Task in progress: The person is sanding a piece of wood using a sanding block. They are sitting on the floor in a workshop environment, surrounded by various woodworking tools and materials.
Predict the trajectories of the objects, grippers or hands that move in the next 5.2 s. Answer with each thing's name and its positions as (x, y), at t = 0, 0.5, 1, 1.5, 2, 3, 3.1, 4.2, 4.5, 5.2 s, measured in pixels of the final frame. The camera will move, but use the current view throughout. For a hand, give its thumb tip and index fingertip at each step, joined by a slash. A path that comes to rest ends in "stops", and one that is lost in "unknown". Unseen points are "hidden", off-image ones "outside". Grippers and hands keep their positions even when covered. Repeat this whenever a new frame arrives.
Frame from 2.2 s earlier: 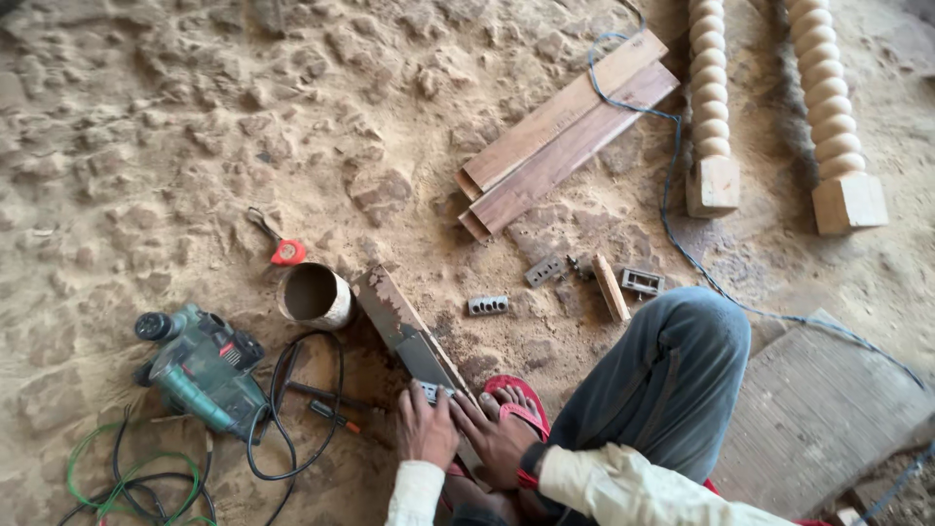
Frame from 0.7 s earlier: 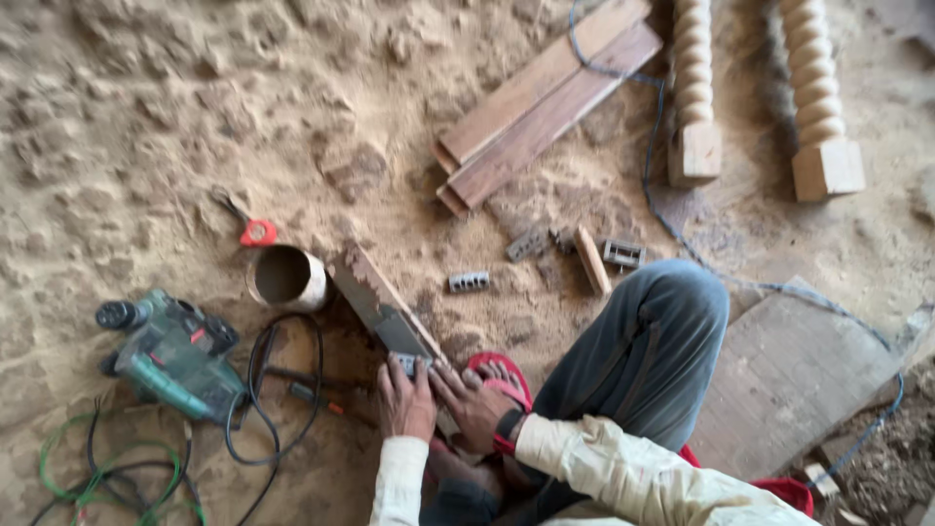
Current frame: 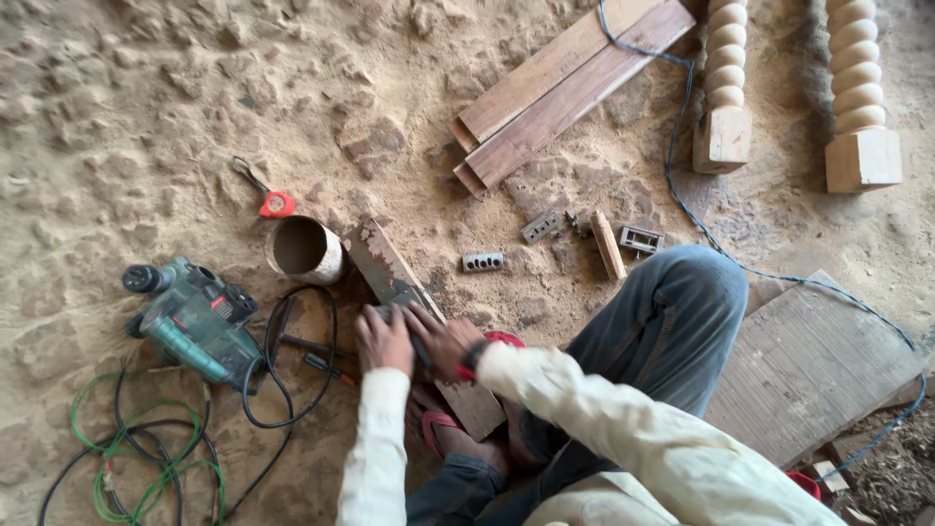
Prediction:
small metal planer blade: (389, 313) (386, 313) (385, 324) (393, 334) (397, 331) (401, 334) (388, 312) (387, 318) (411, 337) (387, 315)
left hand: (398, 331)/(396, 308) (399, 336)/(395, 310) (400, 344)/(393, 320) (404, 353)/(400, 327) (404, 353)/(403, 327) (412, 350)/(409, 326) (396, 330)/(394, 306) (400, 339)/(399, 314) (418, 354)/(419, 332) (399, 337)/(397, 318)
right hand: (435, 359)/(409, 312) (434, 378)/(409, 315) (432, 389)/(409, 323) (442, 391)/(416, 331) (442, 396)/(421, 336) (439, 401)/(424, 334) (431, 375)/(412, 312) (434, 382)/(411, 321) (439, 398)/(428, 335) (431, 378)/(410, 318)

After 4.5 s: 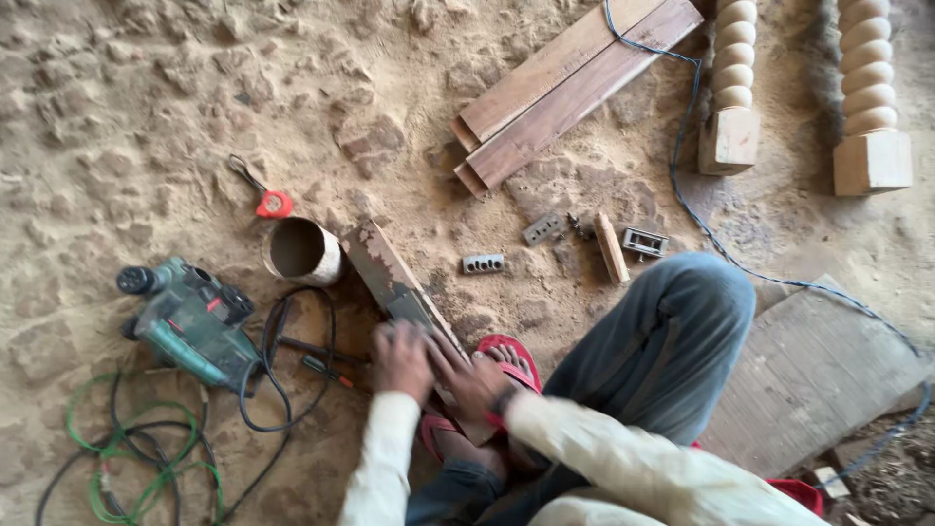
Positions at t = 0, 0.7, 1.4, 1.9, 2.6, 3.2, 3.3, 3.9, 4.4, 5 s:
small metal planer blade: (409, 333) (385, 311) (426, 350) (435, 347) (414, 306) (412, 304) (427, 328) (432, 339) (442, 343) (430, 322)
left hand: (416, 351)/(417, 329) (397, 333)/(395, 313) (433, 371)/(431, 345) (441, 370)/(435, 339) (422, 332)/(418, 303) (423, 332)/(415, 302) (437, 354)/(429, 321) (443, 360)/(434, 330) (448, 360)/(441, 333) (434, 345)/(430, 316)
right hand: (436, 395)/(426, 333) (428, 375)/(409, 314) (460, 410)/(441, 352) (463, 407)/(448, 344) (449, 362)/(430, 309) (448, 350)/(425, 303) (465, 386)/(445, 328) (468, 393)/(450, 335) (475, 393)/(456, 338) (463, 375)/(445, 323)

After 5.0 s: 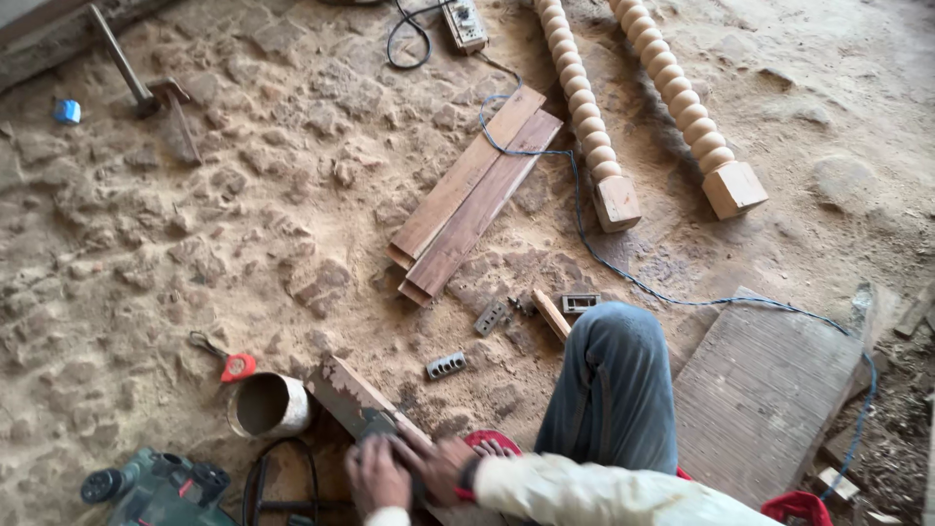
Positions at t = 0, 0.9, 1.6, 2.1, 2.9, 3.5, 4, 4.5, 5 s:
right hand: (428, 487)/(395, 437) (427, 507)/(397, 454) (421, 485)/(387, 439) (425, 485)/(387, 440) (414, 481)/(381, 429) (425, 492)/(388, 446) stops

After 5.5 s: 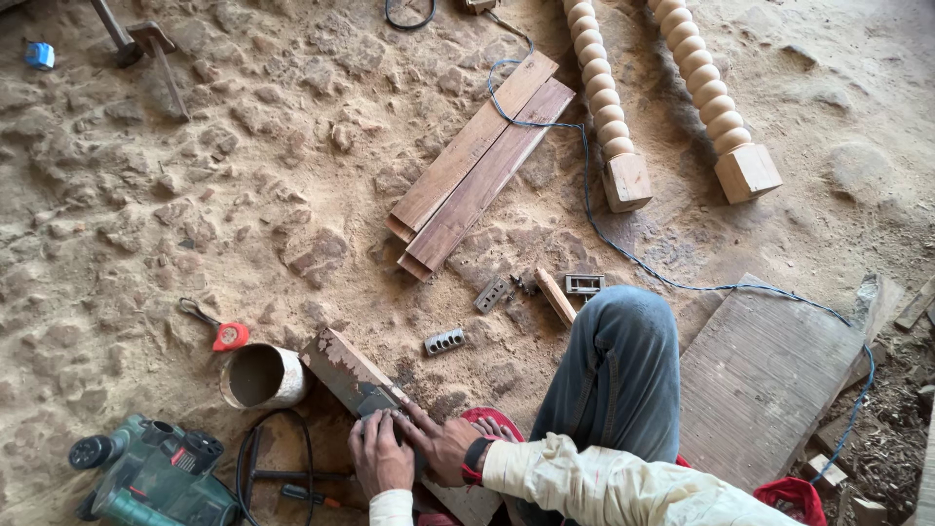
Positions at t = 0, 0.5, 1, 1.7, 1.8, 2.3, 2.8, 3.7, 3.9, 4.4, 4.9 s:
small metal planer blade: (387, 416) (390, 422) (363, 426) (386, 435) (408, 458) (409, 456) (409, 459) (385, 444) (393, 449) (384, 448) (397, 464)
left hand: (401, 444)/(385, 411) (399, 447)/(386, 418) (379, 450)/(372, 427) (408, 450)/(403, 430) (422, 468)/(412, 441) (422, 474)/(410, 443) (421, 474)/(408, 439) (401, 457)/(392, 433) (409, 467)/(401, 436) (406, 463)/(397, 436) (412, 472)/(400, 444)
right hand: (431, 463)/(399, 412) (422, 473)/(400, 415) (423, 474)/(382, 426) (447, 503)/(413, 435) (459, 521)/(420, 454) (466, 517)/(427, 452) (462, 513)/(418, 455) (453, 496)/(403, 437) (453, 488)/(409, 442) (447, 489)/(409, 451) (444, 505)/(407, 452)

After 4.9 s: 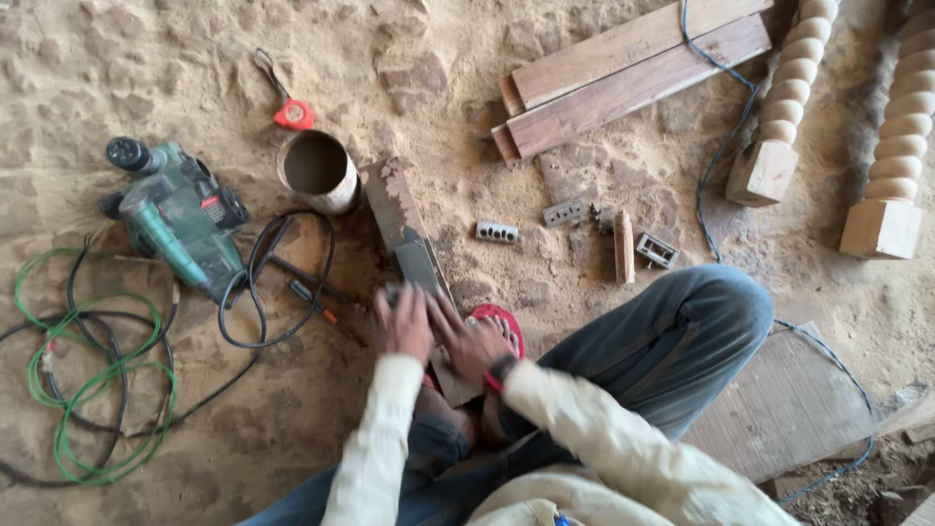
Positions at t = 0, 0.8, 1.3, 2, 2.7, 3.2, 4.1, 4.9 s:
small metal planer blade: (409, 294) (401, 264) (393, 271) (414, 296) (402, 264) (415, 251) (428, 285) (445, 287)
left hand: (416, 308)/(416, 280) (406, 283)/(408, 259) (405, 292)/(402, 267) (424, 310)/(422, 284) (410, 284)/(408, 264) (422, 277)/(421, 255) (422, 303)/(435, 282) (435, 300)/(443, 282)
right hand: (435, 348)/(429, 288) (429, 335)/(422, 268) (430, 339)/(416, 275) (447, 342)/(433, 291) (435, 308)/(416, 262) (454, 303)/(434, 256) (443, 302)/(440, 285) (470, 307)/(461, 287)

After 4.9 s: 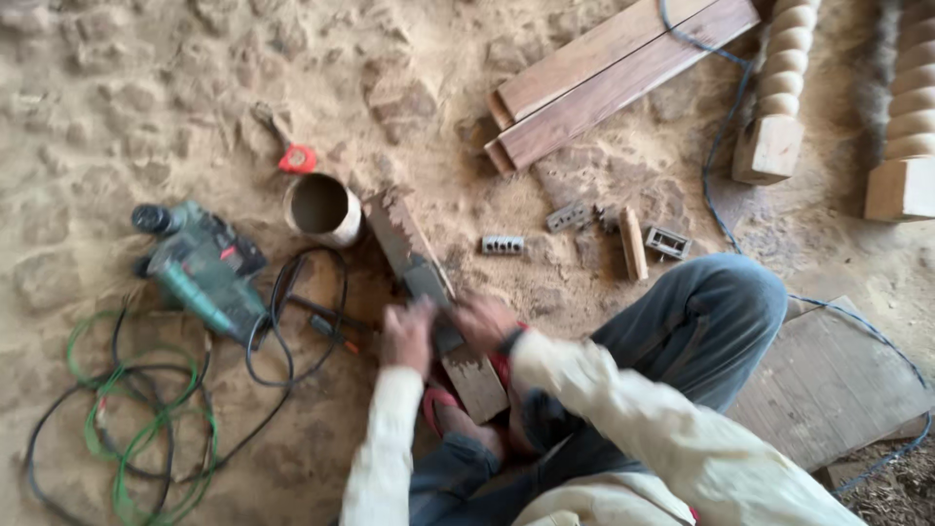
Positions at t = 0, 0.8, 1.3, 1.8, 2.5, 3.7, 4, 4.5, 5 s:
small metal planer blade: (428, 305) (418, 276) (409, 267) (400, 274) (415, 277) (431, 333) (408, 295) (409, 287) (409, 283)
left hand: (421, 319)/(427, 301) (409, 297)/(417, 282) (404, 297)/(405, 290) (402, 301)/(407, 286) (410, 300)/(414, 285) (417, 341)/(417, 319) (402, 315)/(402, 294) (402, 307)/(402, 287) (400, 305)/(402, 282)
right hand: (453, 322)/(442, 303) (449, 293)/(440, 283) (437, 296)/(426, 286) (430, 296)/(421, 288) (438, 296)/(425, 286) (436, 336)/(432, 326) (423, 309)/(419, 301) (421, 297)/(416, 290) (417, 293)/(419, 291)

